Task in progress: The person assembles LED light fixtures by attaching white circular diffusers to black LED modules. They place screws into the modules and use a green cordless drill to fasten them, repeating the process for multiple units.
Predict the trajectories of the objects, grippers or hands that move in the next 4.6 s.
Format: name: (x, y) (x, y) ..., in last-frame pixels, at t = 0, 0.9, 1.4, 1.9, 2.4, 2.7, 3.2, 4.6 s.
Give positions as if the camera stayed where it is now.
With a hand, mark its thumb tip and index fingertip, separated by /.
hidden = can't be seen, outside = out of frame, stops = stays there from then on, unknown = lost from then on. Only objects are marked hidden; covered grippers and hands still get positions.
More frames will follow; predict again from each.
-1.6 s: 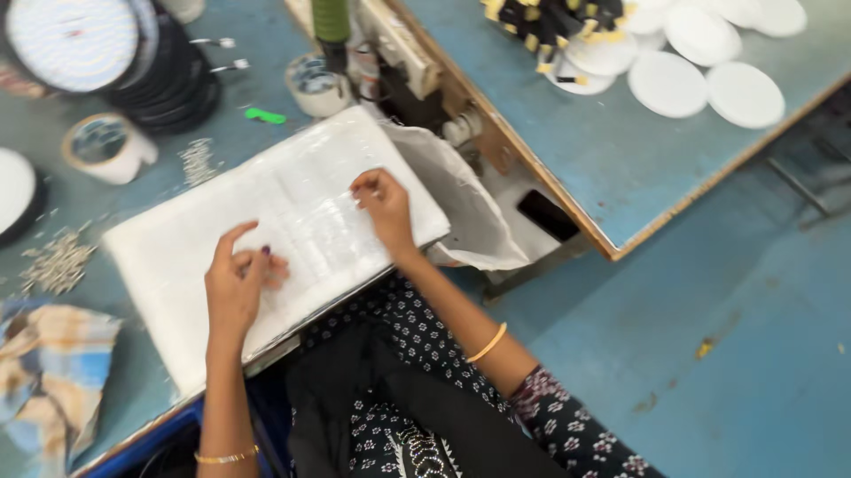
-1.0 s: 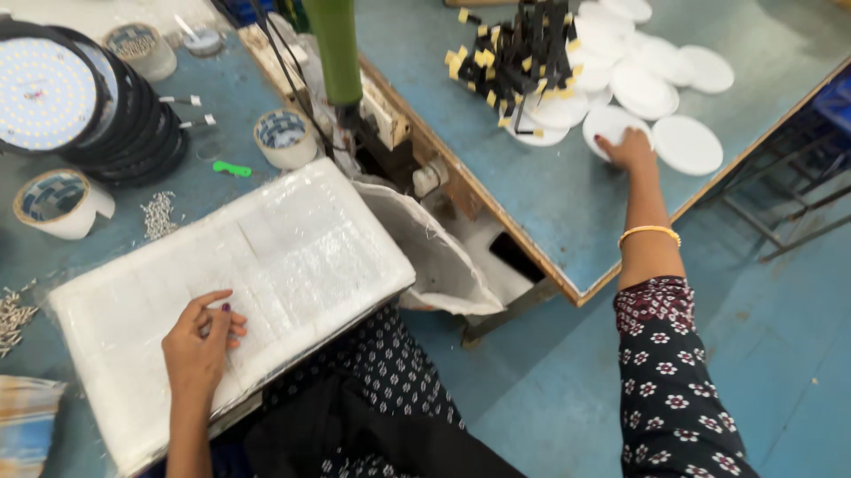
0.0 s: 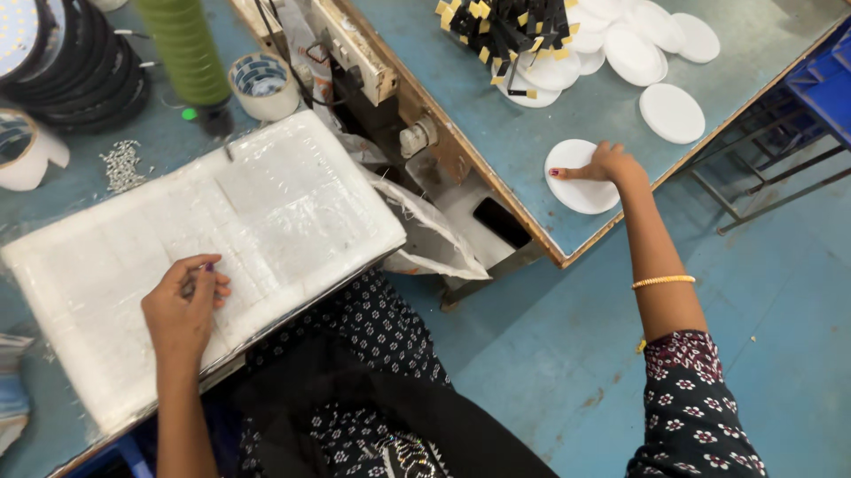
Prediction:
white round diffuser: (582, 177) (211, 365) (226, 378) (283, 365) (128, 401) outside outside outside
black round LED module: (11, 27) (11, 27) outside outside (188, 273) (199, 262) (206, 251) (197, 270)
left hand: (209, 270)/(218, 260) (32, 377)/(50, 359) outside outside outside outside outside outside
right hand: (547, 177)/(603, 149) (316, 316)/(315, 315) (342, 335)/(340, 327) (380, 323)/(378, 319) (298, 325)/(293, 294) (177, 325)/(150, 310) (51, 352)/(9, 330) (111, 352)/(100, 319)

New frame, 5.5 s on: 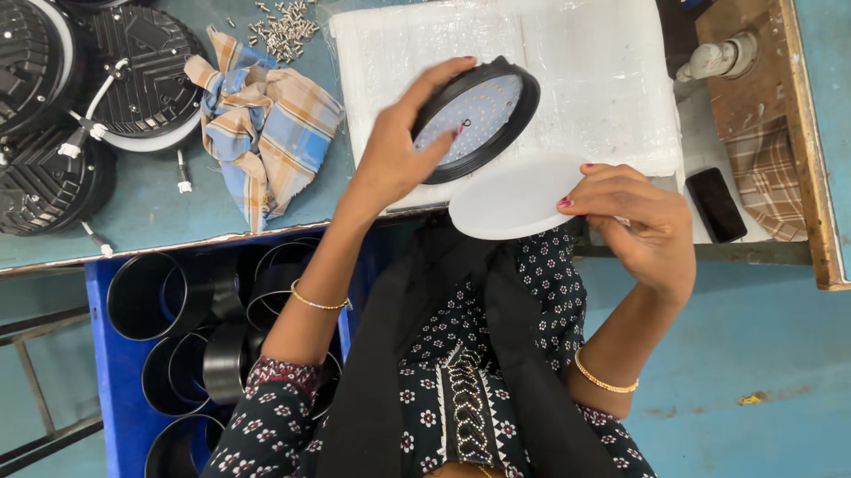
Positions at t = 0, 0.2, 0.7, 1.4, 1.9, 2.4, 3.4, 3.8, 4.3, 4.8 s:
white round diffuser: (519, 197) (534, 196) (539, 191) (541, 195) (517, 185) (497, 172) (509, 145) (494, 141) (476, 136) hidden
black round LED module: (472, 122) (469, 119) (484, 115) (478, 111) (503, 115) (506, 108) (512, 124) (515, 146) (476, 136) (459, 165)
left hand: (446, 139)/(463, 68) (441, 149)/(444, 70) (447, 115)/(479, 58) (445, 122)/(480, 58) (501, 93)/(540, 72) (525, 106)/(540, 76) (521, 171)/(543, 84) (517, 174)/(542, 118) (432, 123)/(428, 76) (457, 190)/(451, 150)
right hand: (594, 220)/(572, 204) (607, 212)/(588, 195) (602, 207)/(592, 192) (607, 211)/(597, 196) (587, 207)/(571, 192) (552, 188)/(538, 175) (523, 152)/(549, 128) (527, 162)/(557, 149) (531, 180)/(521, 149) (519, 97)/(509, 86)

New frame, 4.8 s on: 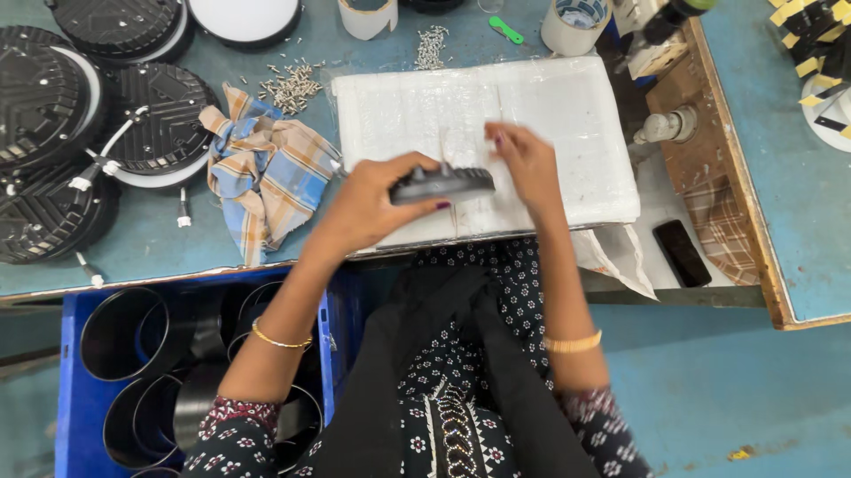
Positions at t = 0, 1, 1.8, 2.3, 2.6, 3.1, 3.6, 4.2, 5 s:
black round LED module: (441, 185) (469, 198) (458, 183) (455, 188) (454, 193) (462, 202) (462, 200) (465, 193) (469, 194)
green electric drill: (675, 16) (675, 16) (675, 16) (675, 16) (675, 16) (674, 26) (616, 111) (602, 102) (581, 101)
small silver screw: hidden hidden (475, 187) (476, 189) (469, 195) (474, 206) (477, 202) (479, 195) hidden
left hand: (439, 207)/(435, 171) (478, 220)/(472, 187) (476, 199)/(466, 171) (473, 201)/(461, 179) (468, 210)/(455, 187) (476, 219)/(462, 195) (477, 217)/(461, 192) (477, 211)/(463, 185) (480, 215)/(468, 188)
right hand: (497, 135)/(488, 126) (457, 28)/(460, 29) (486, 188)/(479, 184) (476, 190)/(485, 185) (583, 85)/(592, 69) outside (679, 36)/(629, 80) (674, 16)/(628, 63) (668, 38)/(638, 63)

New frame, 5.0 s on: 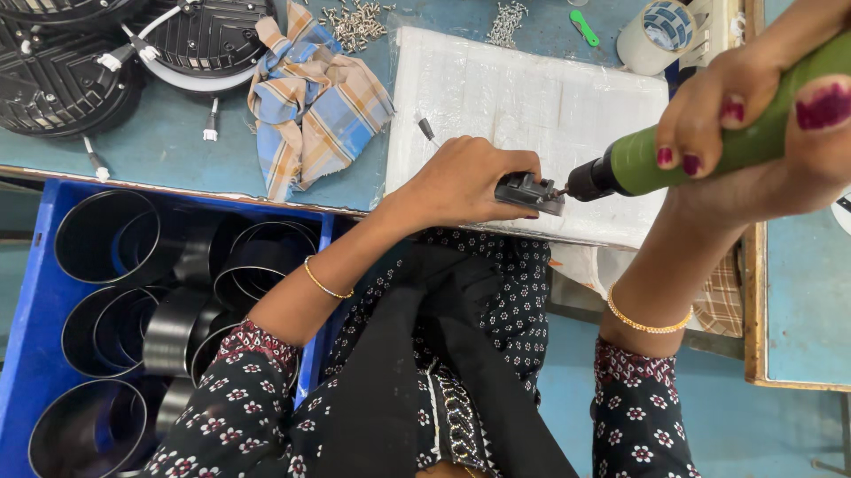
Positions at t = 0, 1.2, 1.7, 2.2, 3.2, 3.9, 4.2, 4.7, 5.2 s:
black round LED module: (525, 193) (488, 170) (480, 155) (493, 194) (503, 174) (506, 175) (518, 173) (520, 171) (513, 157)
green electric drill: (718, 138) (809, 131) (811, 28) stops
left hand: (532, 216)/(526, 186) (453, 139)/(456, 124) (457, 163)/(406, 104) (498, 216)/(498, 176) (505, 195)/(508, 159) (519, 189)/(520, 162) (533, 187)/(524, 164) (538, 187)/(522, 162) (531, 176)/(518, 152)
right hand: (816, 100)/(761, 114) (829, 66)/outside (517, 185)/(539, 153) (542, 43)/(534, 34) (547, 68)/(552, 62) (541, 186)/(540, 176) (543, 187)/(543, 179) (544, 179)/(545, 172) (538, 172)/(544, 161)

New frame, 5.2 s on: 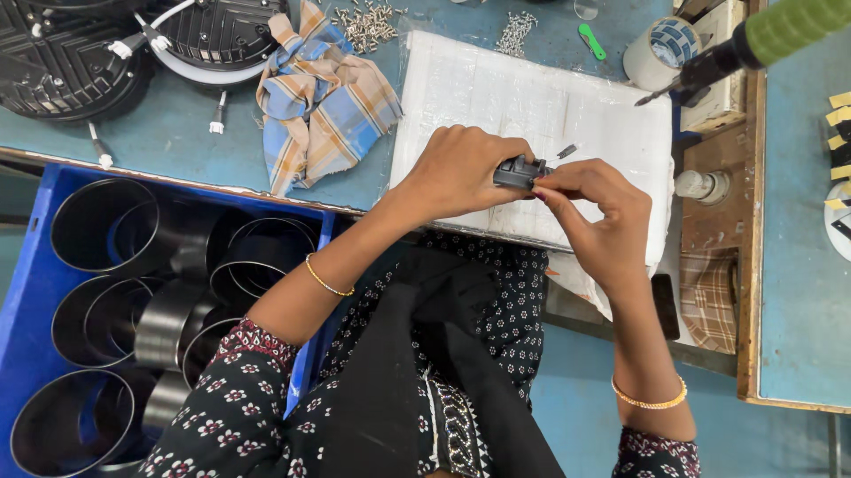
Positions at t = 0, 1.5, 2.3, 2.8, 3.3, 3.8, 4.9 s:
black round LED module: (517, 174) (518, 168) (522, 178) (528, 165) (524, 166) (522, 167) (530, 186)
green electric drill: (778, 35) (778, 35) (798, 14) (734, 139) (725, 101) (725, 116) (740, 123)
small silver screw: (533, 186) (532, 175) (533, 182) (540, 170) hidden hidden hidden
right hand: (542, 192)/(547, 181) (545, 174)/(537, 163) outside (804, 63)/(790, 48) (724, 39)/(743, 39) (698, 55)/(727, 53) (712, 113)/(748, 91)

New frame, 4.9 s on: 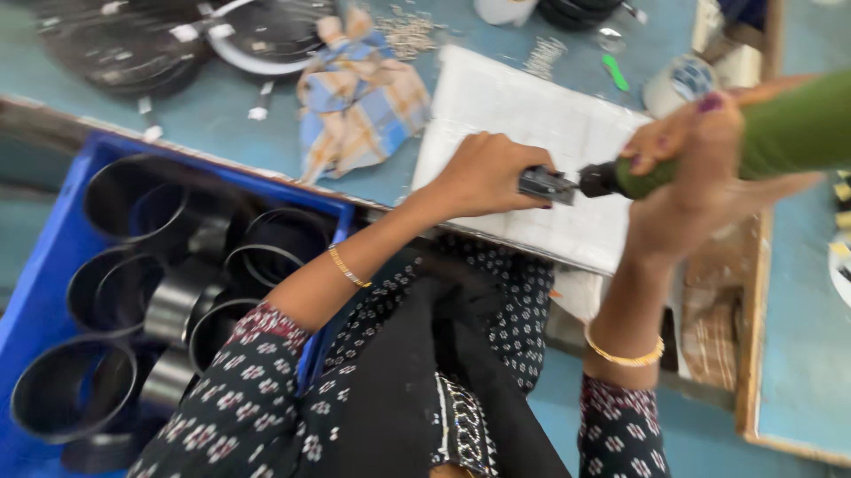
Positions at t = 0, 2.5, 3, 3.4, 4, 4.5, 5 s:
green electric drill: (745, 143) (817, 92) stops
black round LED module: hidden outside outside outside (613, 150) (597, 229) (560, 186)
left hand: (547, 206)/(544, 179) outside (668, 0)/outside outside (568, 156)/(579, 159) (568, 253)/(583, 257) (540, 211)/(548, 216)
right hand: (717, 116)/(750, 98) (573, 194)/(580, 190) (597, 218)/(602, 216) (605, 238)/(609, 241) (835, 395)/(839, 395) outside outside

